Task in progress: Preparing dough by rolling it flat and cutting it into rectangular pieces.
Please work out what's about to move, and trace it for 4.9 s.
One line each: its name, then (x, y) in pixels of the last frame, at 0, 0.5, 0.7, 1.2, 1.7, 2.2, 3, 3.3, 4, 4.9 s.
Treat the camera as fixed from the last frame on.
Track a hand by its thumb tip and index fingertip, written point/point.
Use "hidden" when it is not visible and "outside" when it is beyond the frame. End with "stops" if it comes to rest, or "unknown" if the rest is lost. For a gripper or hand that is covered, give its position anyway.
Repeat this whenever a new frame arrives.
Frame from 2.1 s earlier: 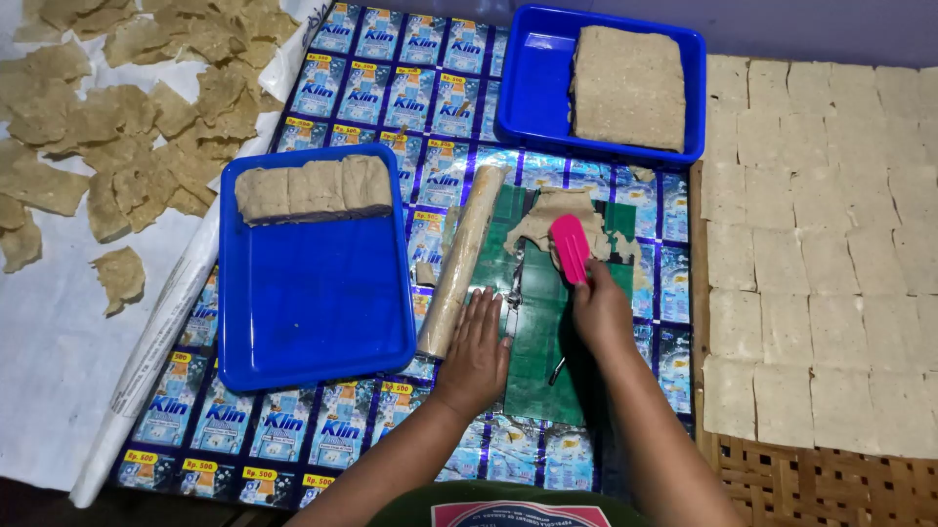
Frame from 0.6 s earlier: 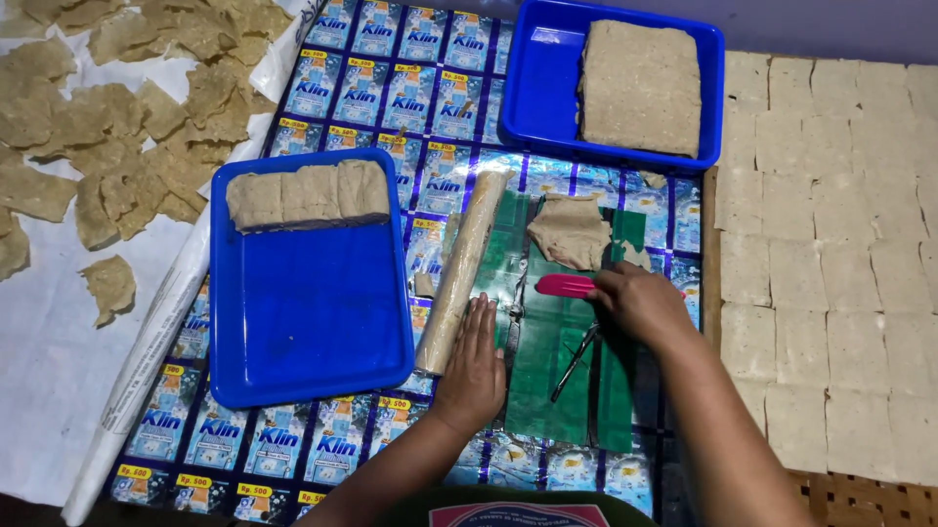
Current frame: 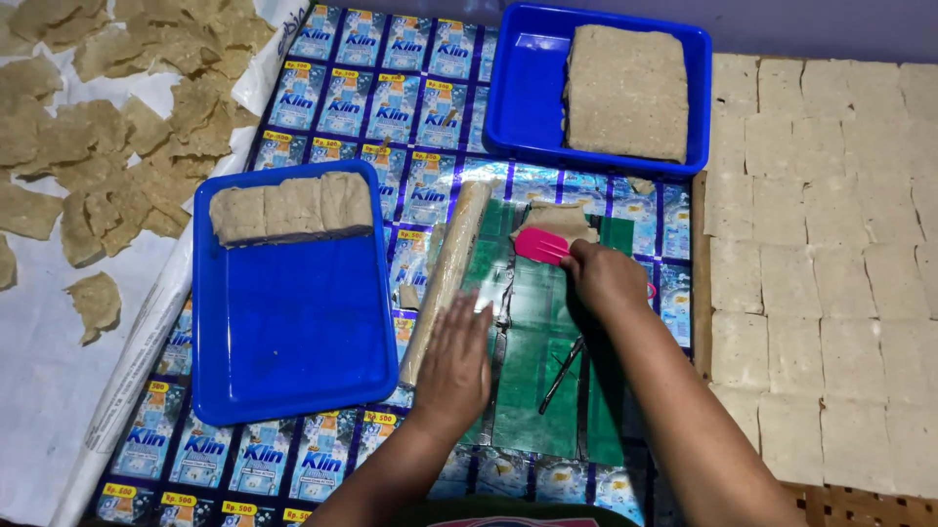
pink plastic spatula: (564, 255) (491, 373) stops
wooden rolling pin: (447, 281) (468, 266) (479, 264) (539, 257) (542, 227) (536, 247) (533, 290) (532, 256) (525, 266) (533, 276)
small sheet of dough: (558, 225) (555, 232) (555, 232) (557, 229) (552, 217) (547, 225) (546, 245) (544, 236) (537, 240) (543, 249)
left hand: (481, 347)/(486, 303) (470, 341)/(431, 279) (456, 336)/(437, 291) (519, 275)/(517, 236) (507, 194)/(503, 166) (508, 226)/(505, 201) (499, 313)/(500, 270) (511, 244)/(498, 212) (494, 267)/(491, 234) (508, 277)/(500, 240)
right hand: (569, 266)/(574, 262) (526, 334)/(542, 314) (555, 302)/(544, 248) (594, 288)/(604, 250) (590, 197)/(595, 157) (582, 230)/(594, 193) (573, 325)/(603, 271) (575, 247)/(603, 205) (566, 271)/(574, 229) (575, 289)/(605, 243)

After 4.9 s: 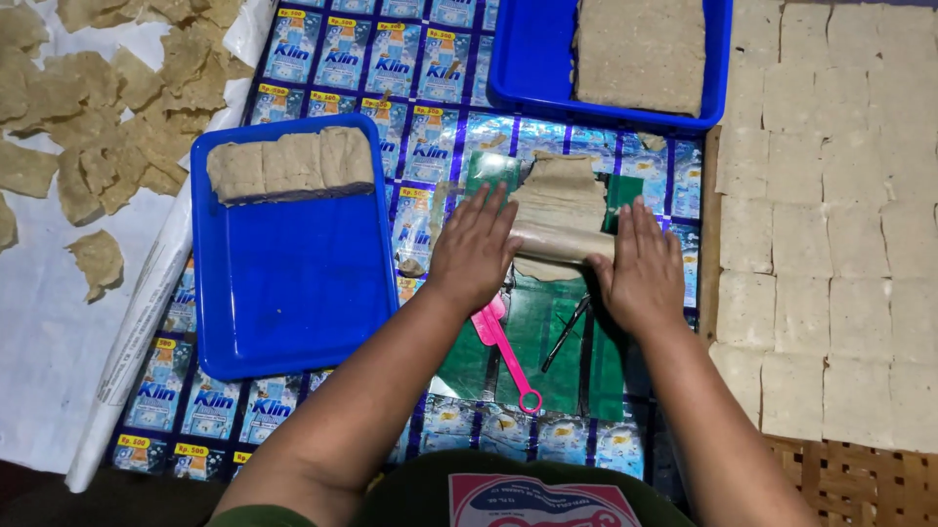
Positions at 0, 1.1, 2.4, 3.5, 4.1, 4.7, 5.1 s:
pink plastic spatula: (503, 344) (503, 344) (503, 344) (600, 316) (602, 267) (656, 240) (678, 241)
wooden rolling pin: (548, 242) (591, 317) (517, 282) (457, 225) (459, 214) stops
left hand: (522, 241)/(514, 203) (626, 267)/(626, 220) (491, 306)/(490, 258) (465, 303)/(445, 271) (465, 298)/(446, 264) stops
right hand: (592, 256)/(626, 208) (595, 390)/(638, 352) (579, 300)/(609, 252) (597, 336)/(608, 334) (598, 286)/(613, 283) (660, 257)/(668, 249) (685, 253)/(682, 239)

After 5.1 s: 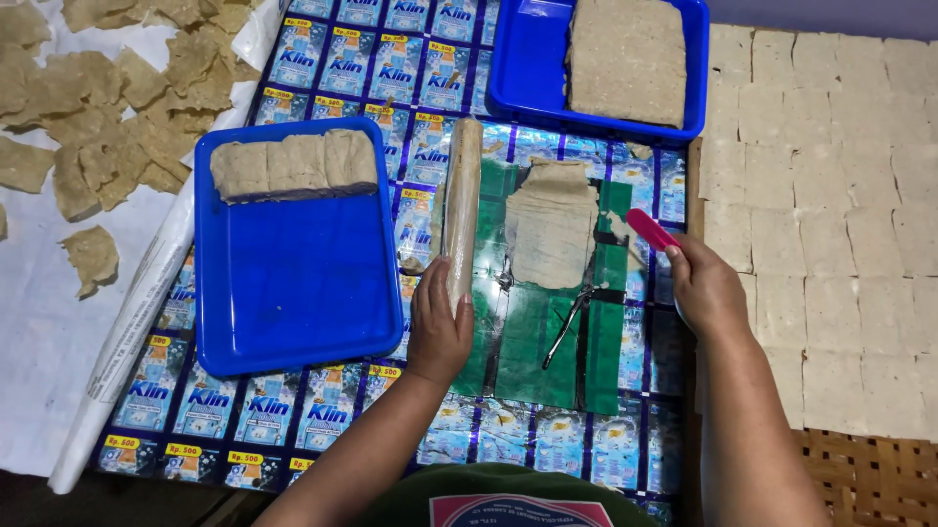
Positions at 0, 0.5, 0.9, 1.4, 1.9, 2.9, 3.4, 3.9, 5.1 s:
pink plastic spatula: (664, 242) (640, 275) (632, 276) (652, 264) (657, 274) (658, 216) (651, 216) (627, 209) (541, 266)
right hand: (671, 253)/(666, 241) (645, 283)/(641, 280) (640, 278)/(636, 281) (653, 282)/(661, 274) (657, 292)/(664, 283) (664, 223)/(665, 221) (654, 223)/(655, 221) (633, 221)/(633, 221) (542, 282)/(557, 282)

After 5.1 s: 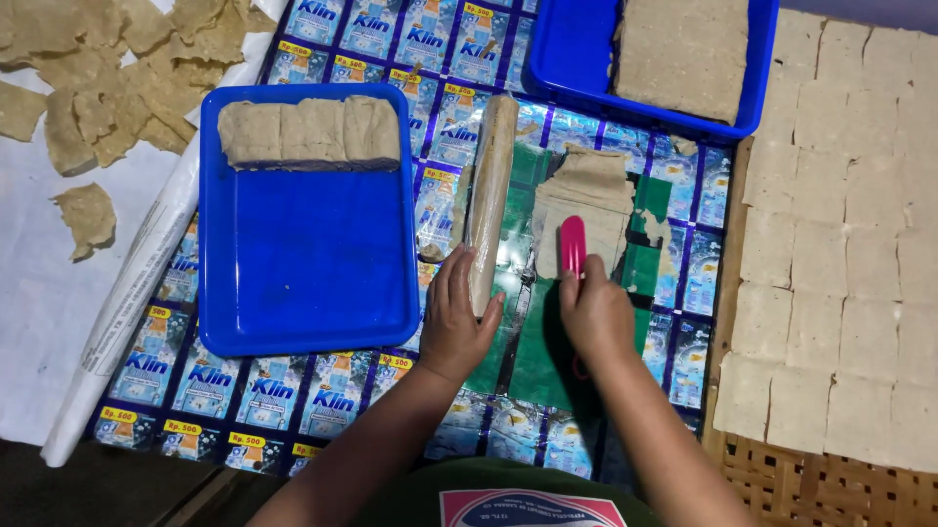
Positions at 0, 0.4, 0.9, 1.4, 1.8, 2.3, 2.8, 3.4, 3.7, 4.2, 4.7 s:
pink plastic spatula: (573, 266) (547, 296) (547, 272) (564, 229) (675, 261) (664, 263) (635, 259) (594, 248) (623, 235) (649, 292) (639, 287)
right hand: (567, 278)/(582, 279) (540, 309)/(553, 304) (539, 287)/(553, 284) (560, 241)/(573, 240) (676, 271)/(676, 264) (661, 270)/(666, 271) (634, 268)/(639, 266) (591, 252)/(595, 252) (626, 257)/(628, 241) (649, 308)/(655, 290) (640, 303)/(643, 286)

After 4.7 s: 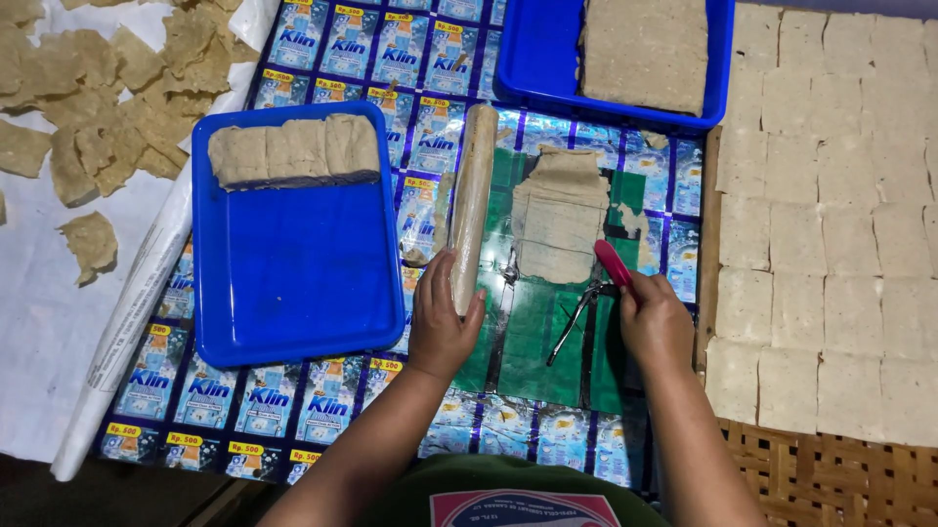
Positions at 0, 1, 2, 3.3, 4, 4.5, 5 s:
pink plastic spatula: (623, 278) (576, 298) (625, 240) (661, 273) stops
wooden rolling pin: (471, 205) (470, 208) (491, 222) stops
thin rectangular dough piece: (560, 225) (560, 225) (583, 222) (739, 357) outside outside outside
left hand: (482, 290)/(456, 255) (483, 293)/(456, 257) (571, 237)/(571, 226) (703, 313)/(710, 333) (760, 456)/(774, 434) stops
right hand: (624, 293)/(626, 277) (583, 323)/(583, 305) (644, 262)/(636, 253) (776, 371)/(778, 360) outside outside outside

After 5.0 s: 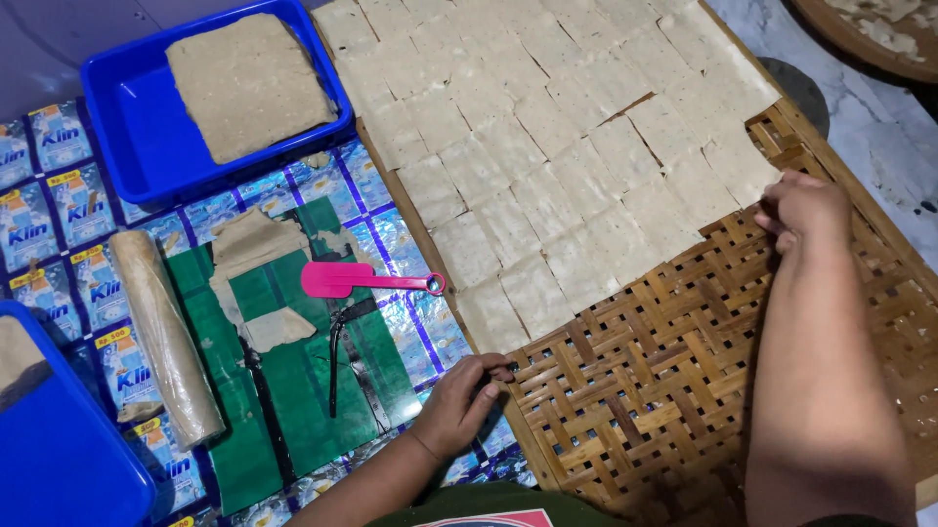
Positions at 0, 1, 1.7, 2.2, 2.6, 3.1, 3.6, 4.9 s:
pink plastic spatula: (366, 280) (376, 228) (298, 252) (375, 288) (325, 316) (338, 273) (336, 363) (317, 388)
wooden rolling pin: (167, 340) (167, 340) (167, 340) (167, 340) (167, 340) (167, 340) (178, 333) (282, 282)
small sheet of dough: (256, 242) (256, 242) (264, 267) (273, 274) (273, 274) (273, 278) (276, 276) (288, 262)
left hand: (496, 385)/(506, 361) (309, 400)/(294, 369) (316, 395)/(288, 365) (313, 391)/(280, 362) (300, 392)/(260, 362) (302, 395)/(263, 363) (242, 382)/(172, 356) (226, 281)/(228, 289)
right hand: (775, 189)/(784, 178) (401, 240)/(386, 223) (344, 245)/(313, 242) (411, 275)/(382, 280) (352, 319)/(324, 317) (348, 273)/(366, 277) (363, 371)/(350, 358) (330, 234)/(357, 243)

